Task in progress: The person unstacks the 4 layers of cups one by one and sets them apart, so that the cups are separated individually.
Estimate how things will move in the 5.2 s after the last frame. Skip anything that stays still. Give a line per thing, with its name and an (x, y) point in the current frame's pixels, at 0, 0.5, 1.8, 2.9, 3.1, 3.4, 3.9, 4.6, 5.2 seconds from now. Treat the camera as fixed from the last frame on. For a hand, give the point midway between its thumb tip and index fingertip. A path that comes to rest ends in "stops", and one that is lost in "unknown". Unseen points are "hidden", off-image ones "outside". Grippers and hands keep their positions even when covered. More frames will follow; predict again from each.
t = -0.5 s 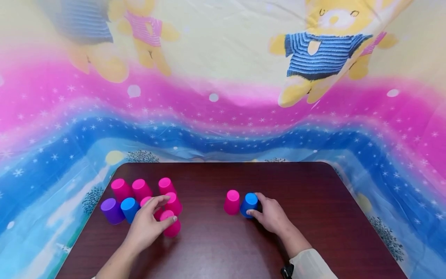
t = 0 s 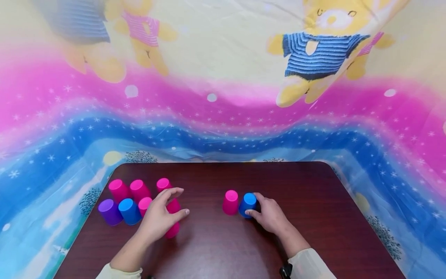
pink plastic cup: (231, 202) (231, 202) (231, 202) (229, 204) (226, 203) (220, 205) (210, 208) (191, 207) (165, 207)
left hand: (187, 201) (197, 199) (231, 197) (235, 199) (232, 199) (225, 201) (215, 203) (194, 202) (168, 201)

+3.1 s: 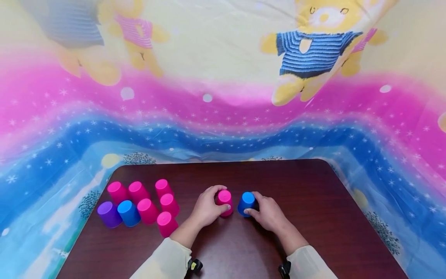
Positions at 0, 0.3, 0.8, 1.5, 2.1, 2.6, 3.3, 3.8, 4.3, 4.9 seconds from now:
pink plastic cup: (224, 202) (219, 205) (208, 208) (190, 208) (163, 208) (138, 215) (111, 230) (106, 233) stops
left hand: (230, 198) (223, 201) (213, 203) (192, 203) (166, 202) (142, 208) (111, 221) (105, 225) stops

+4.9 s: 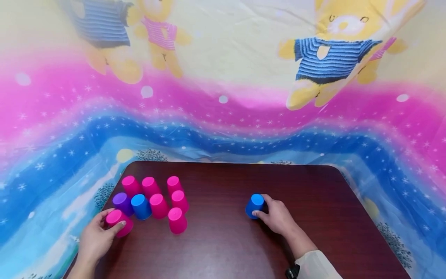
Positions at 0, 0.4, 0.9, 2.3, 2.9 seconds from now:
blue plastic cup: (255, 206) (248, 208) (219, 225) (183, 241) hidden
right hand: (259, 204) (251, 207) (221, 223) (182, 242) unknown

